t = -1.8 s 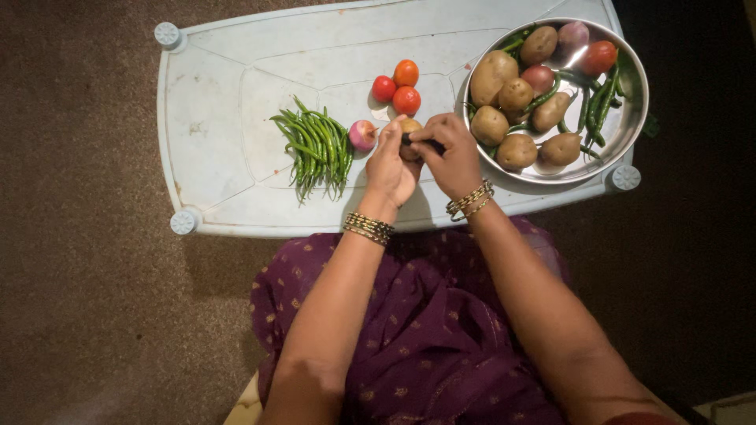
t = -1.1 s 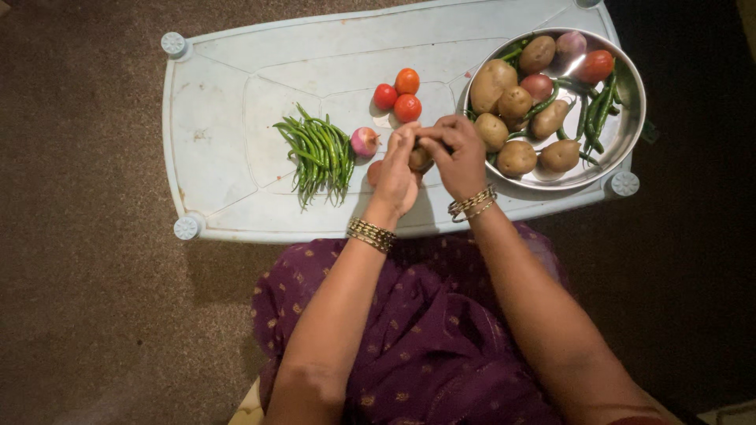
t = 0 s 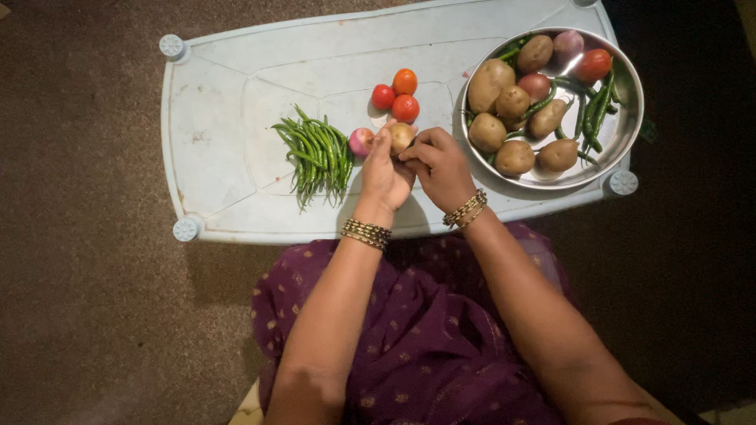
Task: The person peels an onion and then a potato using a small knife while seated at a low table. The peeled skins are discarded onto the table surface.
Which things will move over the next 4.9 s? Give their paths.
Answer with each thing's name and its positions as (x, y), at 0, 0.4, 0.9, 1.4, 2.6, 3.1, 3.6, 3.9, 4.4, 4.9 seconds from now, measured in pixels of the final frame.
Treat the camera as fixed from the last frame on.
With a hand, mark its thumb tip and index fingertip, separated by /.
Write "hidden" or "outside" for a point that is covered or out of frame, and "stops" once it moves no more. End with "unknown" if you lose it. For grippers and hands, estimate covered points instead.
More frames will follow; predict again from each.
small brown potato: (400, 141) (417, 148) (423, 156) (402, 140) (398, 137) (422, 154) (414, 152) (403, 139) (411, 142) (426, 154)
small black scraping tool: (405, 157) (438, 143) (437, 141) (407, 157) (403, 159) (437, 141) (430, 141) (409, 156) (432, 146) (436, 138)
left hand: (382, 131)/(395, 122) (403, 134)/(414, 120) (420, 138)/(429, 125) (381, 127)/(400, 119) (378, 128)/(393, 118) (417, 132)/(429, 127) (404, 136)/(411, 128) (387, 132)/(397, 122) (395, 131)/(406, 120) (418, 141)/(426, 132)
right hand: (409, 162)/(406, 156) (437, 137)/(434, 127) (432, 138)/(428, 129) (404, 164)/(400, 157) (403, 165)/(400, 157) (432, 137)/(429, 128) (425, 139)/(428, 133) (406, 160)/(409, 151) (432, 139)/(431, 132) (438, 134)/(433, 126)

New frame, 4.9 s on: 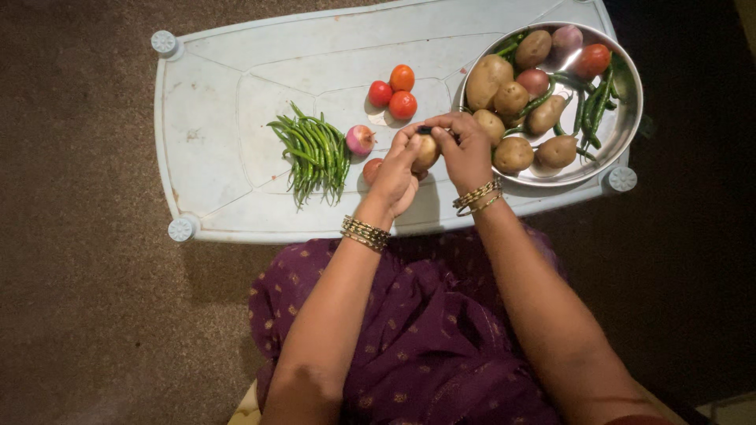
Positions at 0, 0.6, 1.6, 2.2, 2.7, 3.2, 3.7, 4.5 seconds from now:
small brown potato: (423, 151) (406, 139) (410, 150) (409, 144) (421, 150) (395, 137) (410, 143) (415, 151)
small black scraping tool: (433, 135) (407, 153) (424, 140) (416, 147) (434, 136) (401, 159) (417, 148) (428, 141)
left hand: (415, 138)/(423, 129) (380, 124)/(406, 118) (396, 132)/(403, 124) (395, 129)/(409, 123) (416, 139)/(415, 132) (379, 125)/(393, 122) (395, 130)/(405, 124) (402, 136)/(409, 129)
right hand: (435, 131)/(430, 123) (408, 157)/(400, 147) (419, 143)/(419, 135) (417, 148)/(412, 140) (436, 129)/(432, 124) (400, 166)/(398, 158) (415, 150)/(414, 140) (421, 142)/(421, 133)

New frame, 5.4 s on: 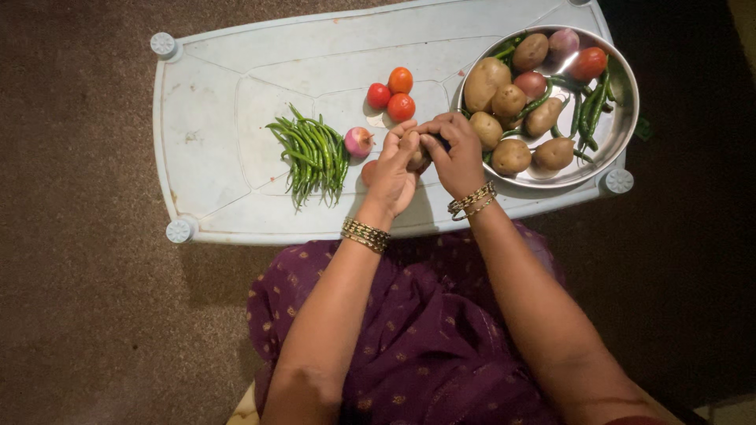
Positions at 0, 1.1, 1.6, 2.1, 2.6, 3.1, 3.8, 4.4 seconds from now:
small brown potato: (413, 150) (395, 140) (412, 153) (416, 152) (402, 146) (404, 184) (401, 202) (398, 206)
small black scraping tool: (432, 141) (403, 161) (431, 139) (431, 136) (415, 158) (415, 185) (411, 206) (411, 209)
left hand: (411, 132)/(414, 121) (377, 132)/(395, 128) (403, 135)/(411, 128) (401, 138)/(411, 130) (388, 139)/(398, 128) (385, 171)/(410, 167) (384, 184)/(400, 180) (382, 189)/(399, 185)
right hand: (424, 139)/(421, 130) (402, 167)/(398, 160) (425, 139)/(422, 130) (428, 132)/(430, 130) (407, 163)/(412, 155) (399, 196)/(404, 166) (397, 221)/(395, 187) (398, 222)/(394, 188)

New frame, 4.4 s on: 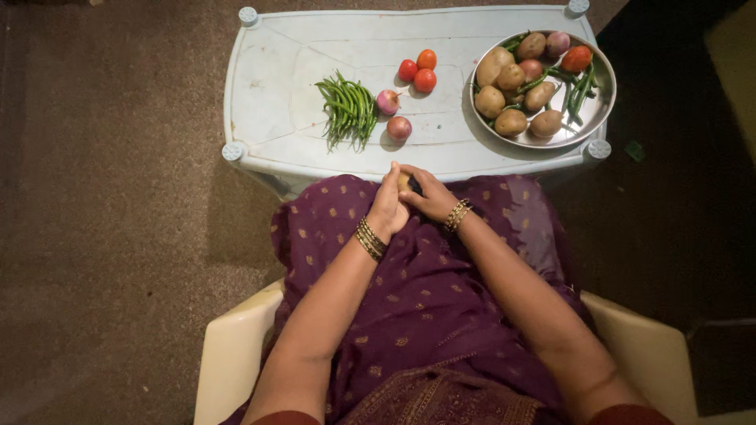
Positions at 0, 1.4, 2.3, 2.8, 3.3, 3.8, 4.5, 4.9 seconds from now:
small brown potato: (404, 183) (416, 133) (423, 129) (414, 119) (421, 128) (416, 127) (416, 120) (420, 126)
small black scraping tool: (415, 184) (422, 113) (433, 116) (414, 117) (433, 115) (428, 119) (418, 111) (432, 116)
left hand: (392, 165)/(406, 166) (408, 120)/(417, 114) (399, 110)/(423, 110) (385, 103)/(413, 103) (402, 111)/(422, 109) (399, 110)/(415, 108) (399, 105)/(417, 105) (416, 113)/(418, 109)
right hand: (403, 194)/(402, 165) (426, 120)/(424, 104) (432, 114)/(431, 111) (411, 133)/(408, 124) (431, 112)/(430, 107) (429, 116)/(431, 112) (417, 124)/(414, 115) (434, 111)/(432, 107)

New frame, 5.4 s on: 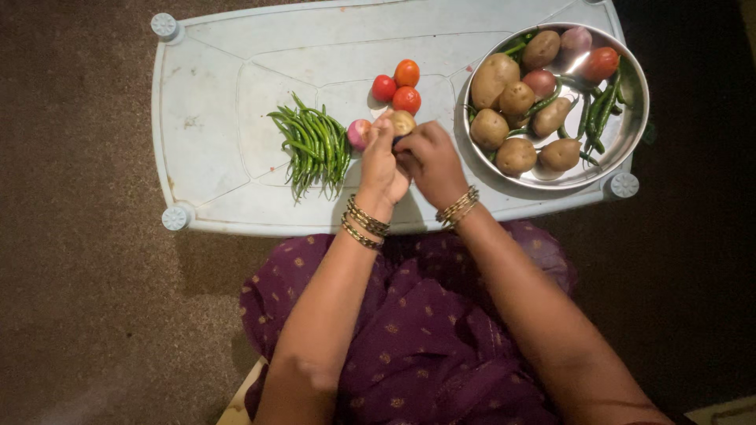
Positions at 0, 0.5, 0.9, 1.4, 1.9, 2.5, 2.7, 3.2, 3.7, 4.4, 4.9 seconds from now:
small brown potato: (400, 129) (414, 144) (418, 147) (395, 133) (408, 140) (418, 148) (409, 144) (397, 132) (418, 145) (406, 135) (420, 142)
small black scraping tool: (402, 144) (427, 131) (429, 131) (399, 148) (414, 135) (431, 134) (419, 135) (405, 139) (433, 135) (408, 139) (436, 135)
left hand: (384, 121)/(394, 111) (404, 126)/(413, 121) (415, 130)/(418, 120) (376, 124)/(393, 121) (393, 128)/(404, 119) (411, 133)/(414, 126) (394, 131)/(404, 125) (376, 121)/(399, 119) (406, 133)/(416, 124) (383, 121)/(407, 113) (415, 131)/(415, 123)
right hand: (400, 154)/(402, 146) (431, 125)/(429, 121) (432, 125)/(429, 121) (400, 162)/(399, 153) (411, 147)/(410, 137) (432, 124)/(429, 122) (414, 143)/(413, 134) (409, 151)/(406, 144) (437, 127)/(433, 121) (408, 151)/(402, 143) (439, 122)/(434, 120)

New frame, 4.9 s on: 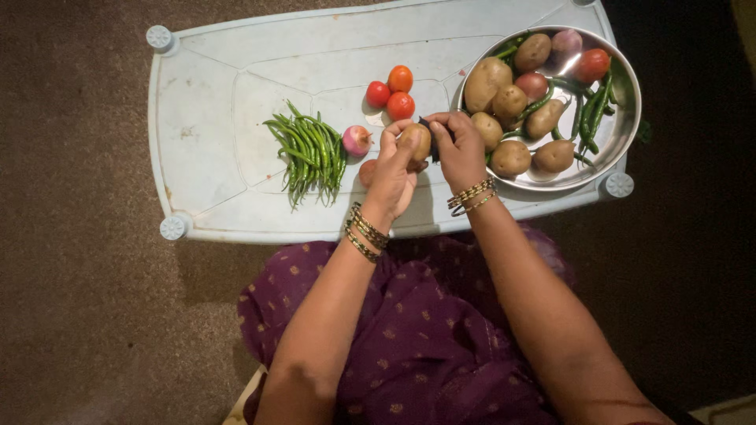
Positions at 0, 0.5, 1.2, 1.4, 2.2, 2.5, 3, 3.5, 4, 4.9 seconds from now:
small brown potato: (416, 144) (397, 136) (415, 150) (403, 144) (392, 136) (397, 135) (417, 150) (396, 141) (395, 141) (404, 150)
small black scraping tool: (431, 137) (401, 144) (427, 136) (409, 140) (399, 148) (408, 141) (434, 137) (398, 146) (396, 148) (413, 142)
left hand: (410, 134)/(410, 125) (377, 127)/(391, 117) (404, 135)/(413, 128) (388, 130)/(396, 121) (369, 124)/(388, 118) (378, 126)/(395, 113) (407, 139)/(419, 128) (384, 133)/(392, 119) (383, 132)/(390, 119) (390, 134)/(395, 128)
right hand: (434, 124)/(429, 122) (402, 155)/(400, 145) (429, 131)/(424, 124) (410, 148)/(405, 137) (404, 155)/(400, 149) (414, 146)/(410, 138) (433, 129)/(426, 121) (399, 158)/(397, 149) (399, 160)/(394, 152) (410, 145)/(410, 137)

